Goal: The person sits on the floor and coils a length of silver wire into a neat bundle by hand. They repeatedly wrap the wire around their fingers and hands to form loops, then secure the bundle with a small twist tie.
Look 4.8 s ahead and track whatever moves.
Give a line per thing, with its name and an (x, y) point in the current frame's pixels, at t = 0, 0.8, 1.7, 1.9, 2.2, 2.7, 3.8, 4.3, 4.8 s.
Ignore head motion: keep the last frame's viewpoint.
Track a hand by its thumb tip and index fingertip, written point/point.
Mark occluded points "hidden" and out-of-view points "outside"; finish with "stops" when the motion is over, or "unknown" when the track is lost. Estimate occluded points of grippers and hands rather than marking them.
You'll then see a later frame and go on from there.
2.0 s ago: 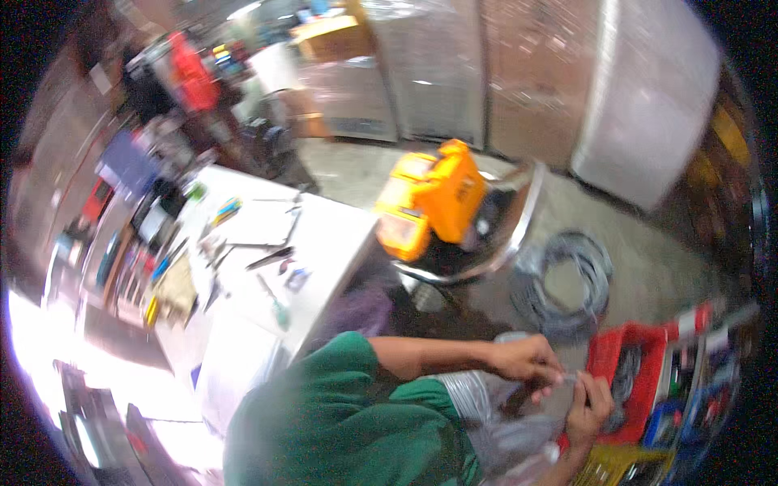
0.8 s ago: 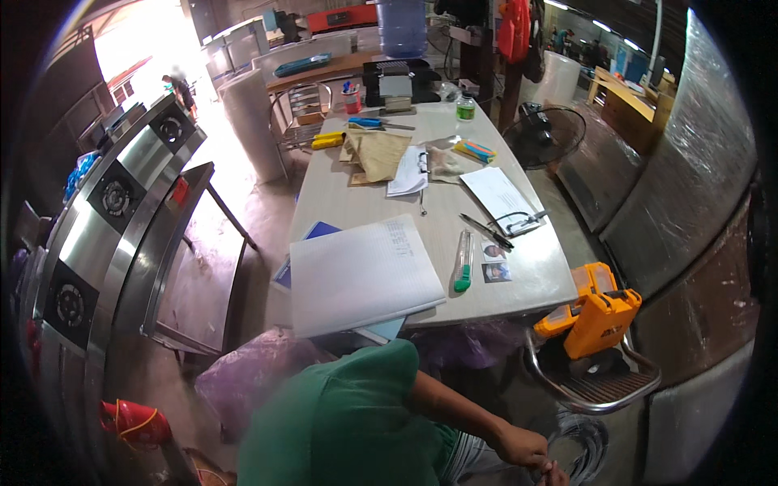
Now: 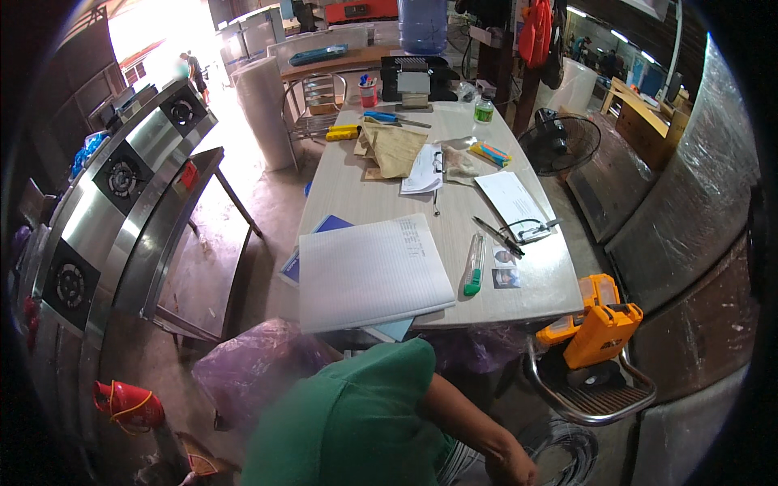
right hand: (550, 471)/(553, 466) (504, 485)/(504, 482) outside outside outside outside outside outside outside

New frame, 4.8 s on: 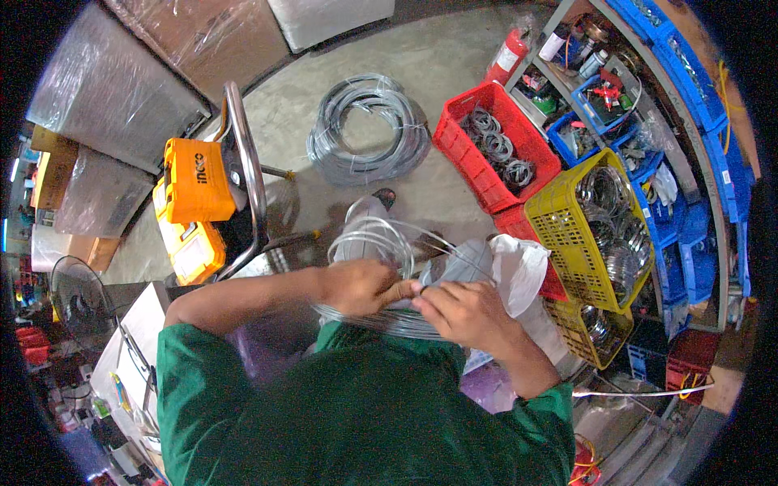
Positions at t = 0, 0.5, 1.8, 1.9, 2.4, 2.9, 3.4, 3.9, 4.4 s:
small silver wire coil: (373, 249) (428, 293) (399, 188) (369, 167) (265, 77) (362, 135) (383, 196) (384, 205) (391, 216)
left hand: (417, 292)/(376, 300) (403, 359)/(362, 346) (334, 157)/(337, 205) (301, 134)/(305, 186) (185, 65)/(182, 110) (281, 109)/(285, 151) (330, 163)/(334, 199) (341, 177)/(352, 211) (358, 191)/(368, 222)
right hand: (419, 305)/(429, 296) (455, 297)/(423, 257) (454, 204)/(430, 195) (449, 224)/(427, 217) (466, 221)/(457, 227) (503, 188)/(488, 188) (459, 188)/(446, 176) (419, 205)/(397, 199) (397, 231)/(383, 227)

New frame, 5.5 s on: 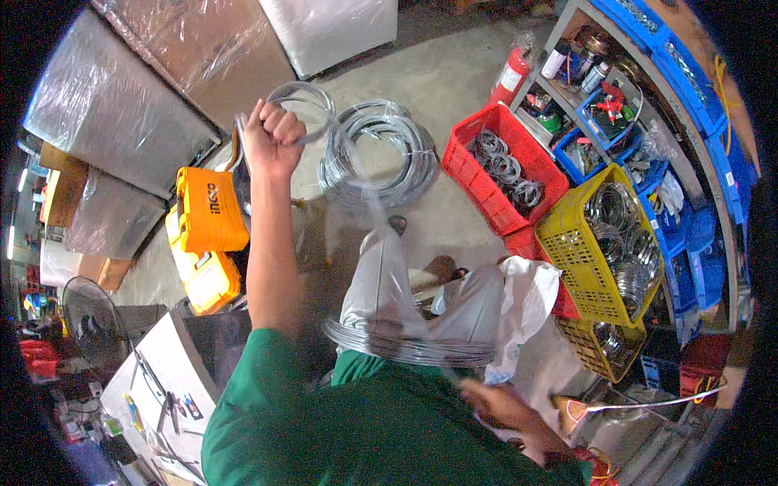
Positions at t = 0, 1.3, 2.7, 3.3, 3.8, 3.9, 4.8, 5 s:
small silver wire coil: (299, 112) (414, 209) (387, 214) (356, 191) (446, 254) (395, 318) (450, 321) (453, 323)
left hand: (260, 101)/(261, 121) (367, 177)/(370, 209) (353, 196)/(360, 213) (322, 168)/(323, 176) (426, 227)/(427, 244) (441, 258)/(440, 276) (404, 284)/(415, 328) (416, 273)/(415, 315)
right hand: (466, 388)/(460, 385) (427, 250)/(425, 248) (510, 279)/(505, 276) (500, 439)/(485, 435) (428, 425)/(390, 408) (438, 293)/(416, 269) (503, 253)/(510, 269) (506, 248)/(509, 235)

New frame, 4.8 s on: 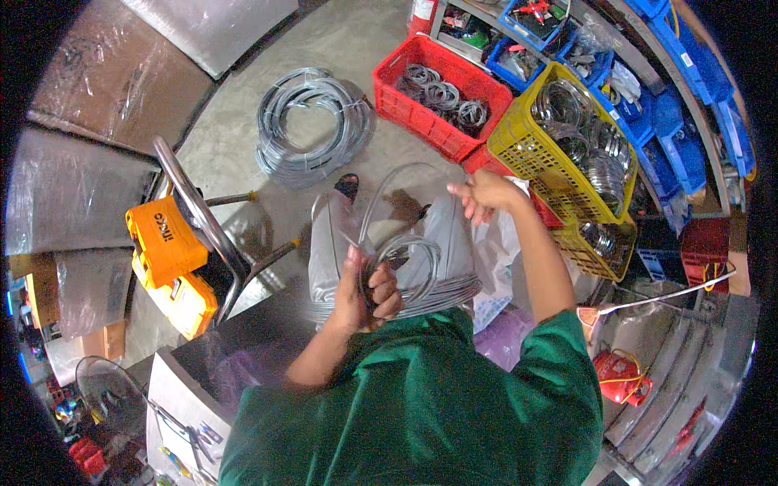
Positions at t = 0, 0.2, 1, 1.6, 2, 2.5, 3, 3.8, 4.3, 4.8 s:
small silver wire coil: (404, 267) (407, 269) (390, 247) (378, 219) (348, 206) (355, 221) (397, 275) (412, 283) (400, 235) (402, 241)
left hand: (341, 243)/(370, 285) (350, 228)/(362, 273) (331, 203)/(342, 243) (343, 191)/(366, 220) (314, 187)/(331, 209) (322, 197)/(335, 219) (375, 252)/(383, 291) (370, 252)/(367, 287) (351, 210)/(358, 246) (367, 221)/(384, 253)
right hand: (451, 178)/(465, 193) (448, 172)/(450, 158) (420, 155)/(418, 162) (394, 205)/(372, 211) (395, 258)/(392, 252) (474, 259)/(473, 254) (544, 210)/(553, 201) (510, 203)/(512, 204) (454, 215)/(436, 222) (404, 249)/(391, 253)

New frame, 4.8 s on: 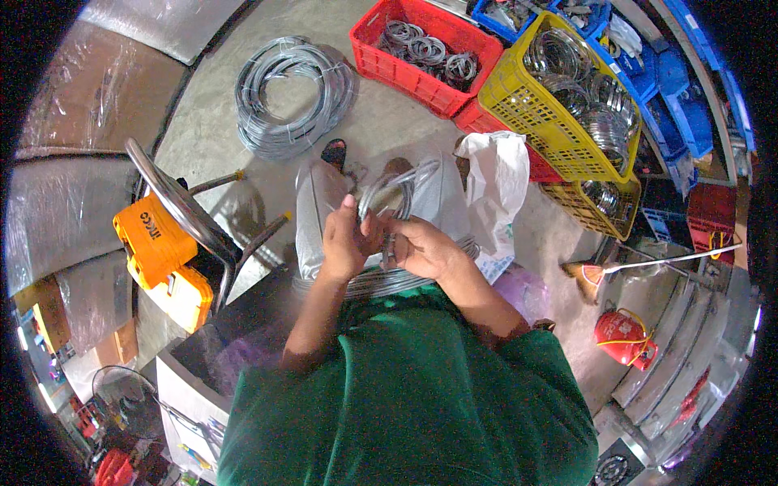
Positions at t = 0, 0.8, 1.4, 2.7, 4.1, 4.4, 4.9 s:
small silver wire coil: (385, 213) (407, 218) (358, 189) (403, 236) (413, 250) (413, 257) (403, 286)
left hand: (343, 195)/(366, 229) (373, 198)/(386, 221) (325, 158)/(331, 169) (363, 217)/(388, 251) (378, 219)/(399, 231) (378, 232)/(399, 240) (396, 248)/(400, 270)
right hand: (388, 221)/(374, 226) (409, 246)/(406, 253) (390, 288)/(404, 284) (422, 195)/(426, 182) (422, 237)/(422, 215) (426, 237)/(427, 224) (420, 264)/(414, 251)

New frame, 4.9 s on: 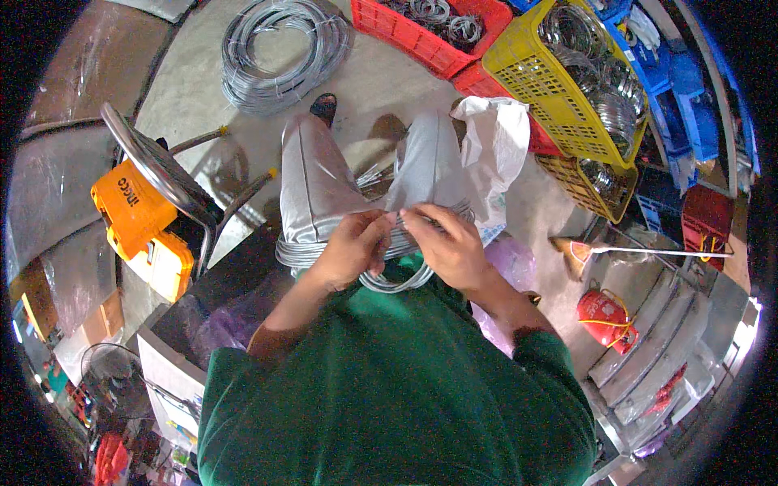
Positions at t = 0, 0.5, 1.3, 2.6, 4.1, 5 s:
small silver wire coil: (396, 255) (405, 211) (399, 282) (400, 291) (403, 299) (403, 306)
small twist tie: hidden (330, 175) (407, 253) (412, 257) (418, 263) (416, 272)
left hand: (390, 213)/(394, 237) (392, 162)/(402, 178) (401, 260)/(401, 248) (401, 266)/(404, 253) (407, 269)/(410, 257) (405, 279)/(409, 270)
right hand: (416, 232)/(410, 217) (412, 187)/(414, 174) (419, 263)/(428, 254) (423, 265)/(427, 259) (426, 272)/(429, 268) (424, 277)/(431, 268)

